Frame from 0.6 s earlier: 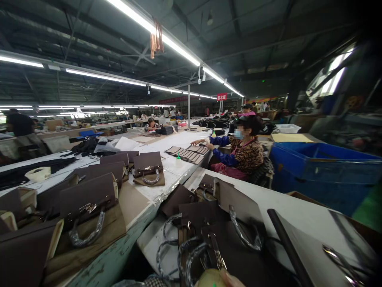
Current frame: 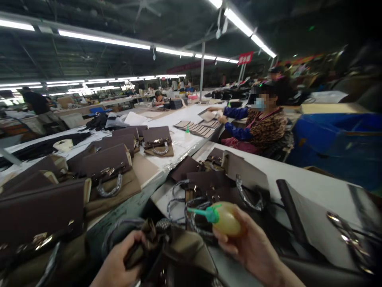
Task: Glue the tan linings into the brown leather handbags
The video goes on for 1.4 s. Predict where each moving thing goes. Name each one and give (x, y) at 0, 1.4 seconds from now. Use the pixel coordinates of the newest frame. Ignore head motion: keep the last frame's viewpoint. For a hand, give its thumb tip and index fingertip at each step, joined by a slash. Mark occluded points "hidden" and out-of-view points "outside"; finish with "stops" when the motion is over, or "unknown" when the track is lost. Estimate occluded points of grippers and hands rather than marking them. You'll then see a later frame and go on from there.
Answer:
yellow glue bottle with green nozzle: (223, 218) (173, 253)
brown leather handbag with tan lining: (170, 261) outside
left hand: (150, 262)/(144, 248) (120, 274)/(116, 251)
right hand: (231, 211)/(219, 213) (182, 228)/(166, 242)

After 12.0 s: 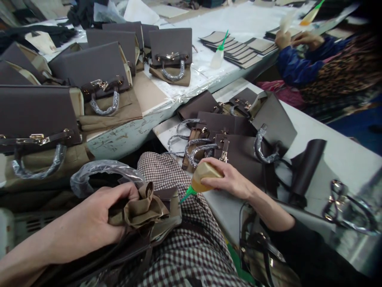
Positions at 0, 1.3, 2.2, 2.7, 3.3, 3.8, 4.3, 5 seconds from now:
yellow glue bottle with green nozzle: (204, 179) (204, 190) (206, 165) (192, 164) (193, 165) (194, 163) (191, 176) (198, 171)
brown leather handbag with tan lining: (140, 230) (140, 230) (138, 182) (137, 182) (140, 182) (142, 178) stops
left hand: (134, 220)/(133, 209) (131, 228)/(124, 225) (129, 199)/(129, 204) (129, 203)/(130, 209) (129, 202)/(130, 208) (129, 199)/(131, 203) (132, 199)/(132, 203) (132, 198)/(132, 203)
right hand: (201, 180)/(199, 168) (200, 198)/(200, 179) (205, 165)/(209, 158) (188, 166)/(193, 154) (189, 164)/(192, 158) (190, 161)/(194, 157) (190, 174)/(190, 170) (194, 170)/(198, 163)

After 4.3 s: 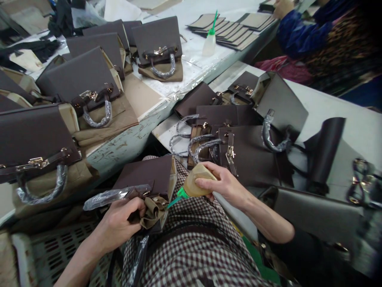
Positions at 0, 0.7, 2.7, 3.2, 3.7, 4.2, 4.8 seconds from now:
yellow glue bottle with green nozzle: (198, 182) (204, 174) (236, 199) (237, 176) (249, 188) (235, 191) (222, 200)
brown leather handbag with tan lining: (145, 191) (146, 191) (149, 243) (173, 202) (174, 184) (174, 188) (165, 197)
right hand: (196, 181)/(195, 175) (200, 174)/(203, 165) (254, 187)/(220, 187) (254, 166)/(215, 168) (252, 170)/(221, 176) (239, 174)/(213, 181) (235, 175)/(207, 186)

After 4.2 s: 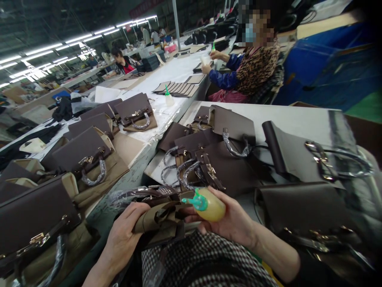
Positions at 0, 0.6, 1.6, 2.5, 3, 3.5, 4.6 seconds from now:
yellow glue bottle with green nozzle: (208, 205) (190, 213) (176, 203) (175, 218) (170, 234) (172, 233) (193, 198)
brown leather handbag with tan lining: (162, 218) (154, 229) (138, 272) (137, 275) (127, 283) (128, 282) (135, 282)
left hand: (146, 219)/(151, 213) (161, 234)/(156, 204) (117, 236)/(121, 223) (118, 238)/(120, 224) (115, 241)/(115, 228) stops
right hand: (207, 189)/(191, 201) (192, 191)/(178, 206) (179, 216)/(175, 181) (173, 226)/(177, 198) (170, 244)/(175, 214) (171, 241)/(177, 212) (198, 191)/(187, 187)

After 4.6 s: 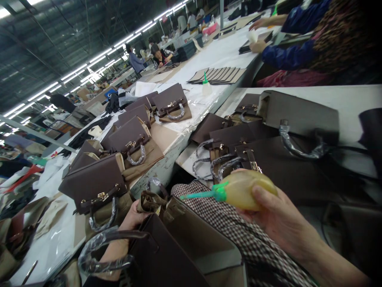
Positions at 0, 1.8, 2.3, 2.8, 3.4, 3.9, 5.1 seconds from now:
yellow glue bottle with green nozzle: (244, 191) (229, 176) (230, 177) (241, 192) (259, 213) (246, 193) (263, 186)
brown leather handbag with tan lining: (170, 251) (186, 239) (184, 238) (182, 243) (184, 246) (183, 247) (170, 224)
left hand: (153, 213)/(151, 203) (180, 192)/(183, 186) (183, 193)/(184, 186) (179, 197)/(181, 190) (182, 195)/(183, 189) (183, 195)/(182, 189) (166, 198)/(167, 185)
right hand: (253, 183)/(235, 178) (228, 188)/(223, 164) (229, 188)/(223, 165) (240, 205)/(230, 180) (257, 227)/(242, 200) (248, 205)/(241, 178) (265, 187)/(252, 174)

